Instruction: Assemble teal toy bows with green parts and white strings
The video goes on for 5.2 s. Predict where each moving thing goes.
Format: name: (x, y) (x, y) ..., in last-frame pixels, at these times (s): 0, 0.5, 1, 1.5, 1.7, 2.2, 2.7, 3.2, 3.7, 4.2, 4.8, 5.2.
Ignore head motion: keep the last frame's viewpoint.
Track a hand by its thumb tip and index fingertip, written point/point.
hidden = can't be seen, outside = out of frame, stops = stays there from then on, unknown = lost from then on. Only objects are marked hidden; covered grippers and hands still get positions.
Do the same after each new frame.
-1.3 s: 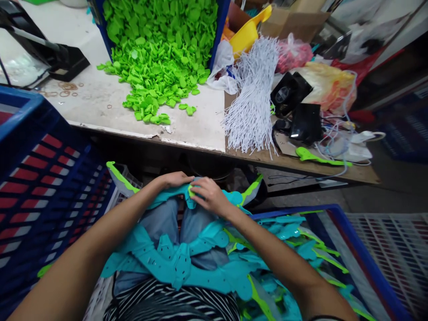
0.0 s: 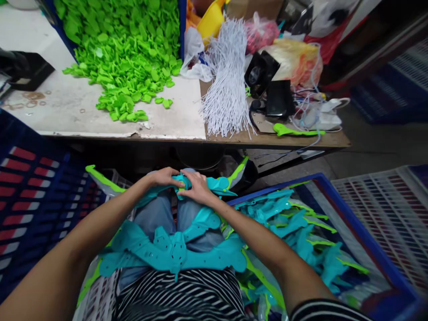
teal toy bow with green tips: (181, 184) (183, 183) (182, 183) (174, 187) (173, 187) (170, 188) (170, 188) (170, 188) (171, 186) stops
small green plastic cap: (181, 190) (184, 189) (181, 189) (173, 186) (173, 187) (170, 187) (170, 187) (170, 187) (172, 185) (175, 185) hidden hidden
white string: hidden hidden hidden hidden (254, 124) (255, 165) (255, 165) (252, 167) (255, 168) (196, 198) (169, 207) (141, 202)
left hand: (185, 186)/(179, 184) (186, 187)/(179, 184) (183, 188)/(180, 182) (165, 196)/(180, 189) (167, 203)/(184, 193) (226, 207)/(229, 205) (246, 209)/(243, 207) (252, 212)/(252, 212) (242, 211)/(233, 209) (106, 180)/(105, 190) (87, 202)/(95, 205) (64, 188)/(72, 190)
right hand: (176, 193)/(178, 170) (181, 193)/(180, 183) (177, 194)/(179, 170) (213, 191)/(210, 190) (247, 133)/(246, 133) (260, 213)/(257, 213) (261, 206)/(257, 206) (258, 209)/(254, 210) (258, 212)/(259, 205) (258, 195)/(260, 186) (156, 193)/(148, 185) (159, 190)/(153, 183)

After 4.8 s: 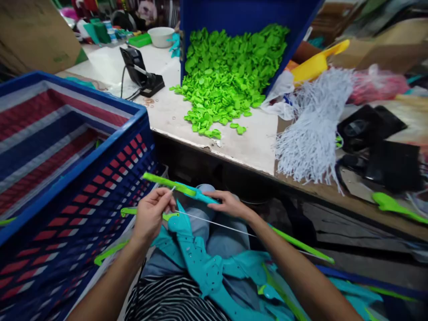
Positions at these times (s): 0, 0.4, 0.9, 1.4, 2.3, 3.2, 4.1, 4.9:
teal toy bow with green tips: (217, 202) (219, 204) (220, 205) (207, 200) (211, 203) (218, 199) (217, 202) (232, 214)
white string: (237, 231) (207, 211) (208, 210) (196, 210) (205, 218) (236, 192) (257, 207) (247, 259)
left hand: (175, 191)/(172, 195) (159, 172)/(160, 175) (162, 169)/(160, 170) (163, 172)/(160, 170) (154, 169)/(160, 167) (164, 165)/(163, 168) (165, 168)/(161, 171) (166, 179)/(168, 180)
right hand: (205, 206)/(199, 194) (211, 205)/(204, 194) (211, 205)/(204, 195) (178, 174)/(173, 169) (157, 176)/(155, 181) (163, 181)/(162, 186) (164, 168)/(155, 165) (168, 175)/(166, 181)

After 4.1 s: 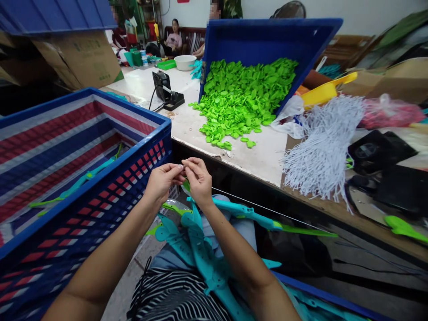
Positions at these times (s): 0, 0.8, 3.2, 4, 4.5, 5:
teal toy bow with green tips: (224, 207) (235, 219) (124, 208) hidden hidden hidden
teal toy bow with green tips: hidden hidden hidden (199, 246) (222, 213) (225, 211)
teal toy bow with green tips: (217, 273) (217, 273) hidden (206, 259) (199, 249) (199, 249)
small green plastic cap: hidden (237, 214) (124, 208) hidden hidden hidden
white string: (261, 205) (249, 248) hidden hidden hidden hidden
left hand: (187, 165)/(182, 169) (185, 176)/(186, 177) (118, 205)/(118, 211) unknown
right hand: (185, 166)/(178, 163) (187, 173)/(184, 178) unknown

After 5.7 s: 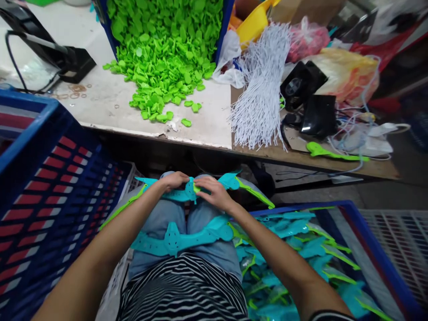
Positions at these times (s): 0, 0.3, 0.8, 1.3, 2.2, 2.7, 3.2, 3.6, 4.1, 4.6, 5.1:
teal toy bow with green tips: (173, 239) (173, 239) (173, 239) (173, 239) (173, 239) (173, 239) (173, 239) (173, 239) (182, 240) (196, 225) (197, 233)
small green plastic cap: (187, 122) (187, 122) (187, 122) (185, 120) (197, 182) (196, 192) (192, 190) (188, 187) stops
small green plastic cap: hidden hidden hidden hidden (195, 108) (195, 108) (195, 108) (195, 108) (193, 110) (196, 113) (216, 215)
left hand: (191, 180)/(192, 185) (196, 180)/(195, 185) (197, 185)/(192, 187) (193, 197)/(198, 186) (203, 179)/(190, 184) (203, 185)/(195, 188) (198, 194)/(196, 186) (178, 206)/(186, 198) (180, 237)/(180, 231) (197, 222)/(195, 211) (198, 236)/(192, 235)
right hand: (195, 193)/(190, 186) (192, 193)/(188, 188) (190, 197)/(189, 178) (185, 122)/(185, 122) (197, 186)/(194, 178) (195, 195)/(195, 188) (194, 196)/(197, 179) (198, 195)/(197, 195) (192, 112)/(190, 114) (192, 116)/(188, 111) (214, 220)/(210, 209)

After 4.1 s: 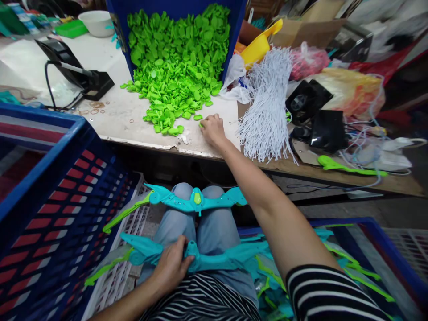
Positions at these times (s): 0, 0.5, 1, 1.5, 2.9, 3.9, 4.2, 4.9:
teal toy bow with green tips: (191, 257) (205, 240) (208, 250) (204, 250) (200, 249) (198, 244) (197, 244) (195, 247)
small green plastic cap: (202, 124) (205, 127) (228, 230) (205, 253) hidden hidden hidden hidden
small green plastic cap: hidden hidden (207, 134) (207, 134) (211, 142) (199, 244) (199, 247) (197, 251)
left hand: (189, 254)/(189, 246) (206, 237)/(203, 225) (209, 252)/(202, 252) (210, 250)/(202, 247) (201, 247)/(199, 229) (202, 227)/(199, 237) (204, 244)/(203, 234) (201, 241)/(199, 231)
right hand: (201, 126)/(199, 128) (201, 130)/(198, 125) (226, 236)/(222, 223) (204, 261)/(200, 252) (205, 144)/(203, 138) (199, 253)/(194, 246) (199, 252)/(196, 234) (200, 246)/(196, 229)

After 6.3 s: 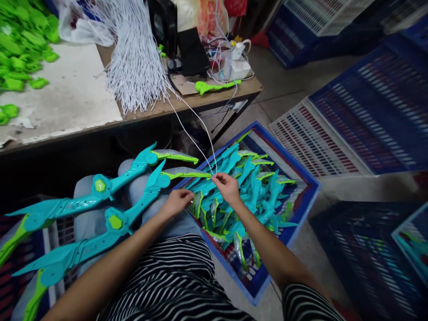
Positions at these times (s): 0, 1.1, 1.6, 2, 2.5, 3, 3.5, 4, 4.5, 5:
teal toy bow with green tips: (100, 187) (100, 187) (100, 187) (100, 187) (100, 187) (100, 187) (105, 183) (103, 184) (125, 176) (118, 178)
teal toy bow with green tips: (116, 223) (116, 223) (119, 221) (117, 223) (118, 231) stops
small green plastic cap: (100, 185) (100, 185) (100, 185) (100, 185) (100, 185) (100, 185) (104, 181) (101, 182) (123, 174) hidden
white string: (187, 133) (183, 137) (156, 234) (161, 231) (147, 237) stops
white string: (201, 121) (199, 127) (198, 126) (198, 124) (206, 116) (206, 115) (185, 126) (129, 198) (60, 230) (50, 241)
left hand: (195, 194)/(194, 198) (210, 180)/(209, 184) unknown
right hand: (211, 176)/(212, 178) (211, 173)/(211, 175) (214, 179)/(215, 182) (213, 177)/(214, 179) (198, 156)/(198, 160) (196, 161)/(197, 165) (195, 164)/(199, 152) (188, 159)/(191, 148) (71, 209)/(47, 208) (72, 203)/(60, 198)

